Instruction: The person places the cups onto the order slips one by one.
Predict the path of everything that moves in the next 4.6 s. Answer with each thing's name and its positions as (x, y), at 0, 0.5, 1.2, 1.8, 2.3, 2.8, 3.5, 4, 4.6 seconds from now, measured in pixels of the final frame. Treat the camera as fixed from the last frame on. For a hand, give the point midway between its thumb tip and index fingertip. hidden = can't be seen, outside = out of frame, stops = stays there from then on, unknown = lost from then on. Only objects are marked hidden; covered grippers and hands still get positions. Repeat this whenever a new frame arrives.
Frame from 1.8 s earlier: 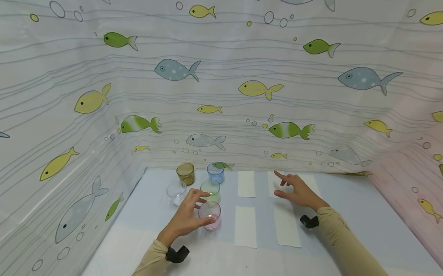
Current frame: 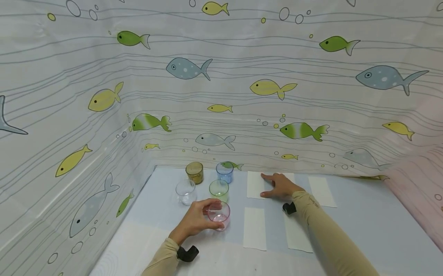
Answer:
pink translucent cup: (219, 215) (219, 215) (222, 208) (230, 176) (242, 164) (251, 167) (258, 174) stops
left hand: (219, 216) (219, 216) (221, 209) (229, 176) (240, 162) (249, 164) (257, 172) stops

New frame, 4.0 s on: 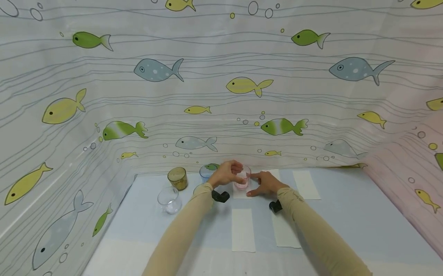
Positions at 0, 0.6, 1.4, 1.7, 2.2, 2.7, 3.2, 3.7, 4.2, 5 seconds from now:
left hand: (240, 175) (240, 175) (228, 167) (217, 179) (209, 190) (204, 191) (205, 194) (205, 196) stops
right hand: (244, 186) (244, 186) (243, 187) (244, 187) (244, 186) (243, 186) (244, 186) (244, 187) (244, 188) (275, 180)

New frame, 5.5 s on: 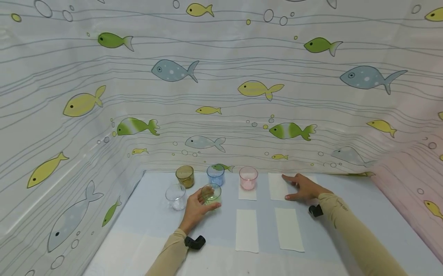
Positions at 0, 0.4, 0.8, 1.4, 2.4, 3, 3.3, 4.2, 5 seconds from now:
green translucent cup: (211, 195) (212, 195) (214, 194) (230, 182) (269, 164) (281, 170) (284, 175) (280, 181) (280, 180)
left hand: (211, 197) (211, 197) (214, 197) (230, 185) (269, 166) (282, 173) (283, 176) (280, 182) (279, 181)

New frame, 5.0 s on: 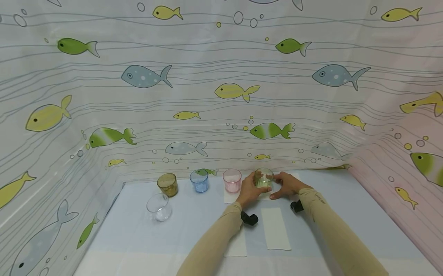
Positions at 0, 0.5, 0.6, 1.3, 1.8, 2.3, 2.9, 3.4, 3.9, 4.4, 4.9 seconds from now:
left hand: (263, 181) (261, 180) (260, 179) (246, 170) (199, 181) (156, 195) (156, 201) (157, 204) stops
right hand: (266, 189) (265, 189) (265, 189) (267, 189) (268, 189) (268, 190) (268, 191) (268, 192) (269, 188) (294, 184) (298, 188)

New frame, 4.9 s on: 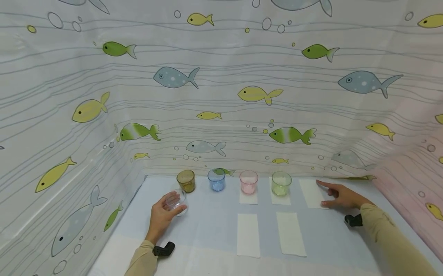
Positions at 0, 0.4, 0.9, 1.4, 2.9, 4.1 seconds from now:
clear colorless cup: (176, 202) (177, 202) (182, 193) (198, 178) (299, 166) (321, 189)
left hand: (176, 200) (176, 201) (181, 193) (200, 179) (301, 169) (323, 187)

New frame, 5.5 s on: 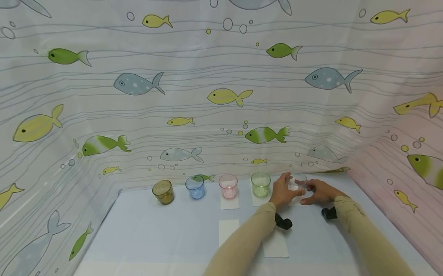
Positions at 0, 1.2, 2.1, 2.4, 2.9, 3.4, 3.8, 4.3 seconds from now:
left hand: (294, 182) (292, 195) (206, 183) (173, 184) (155, 187) stops
right hand: (299, 197) (300, 195) (299, 194) (299, 194) (303, 194) (307, 205) (299, 214) (249, 234)

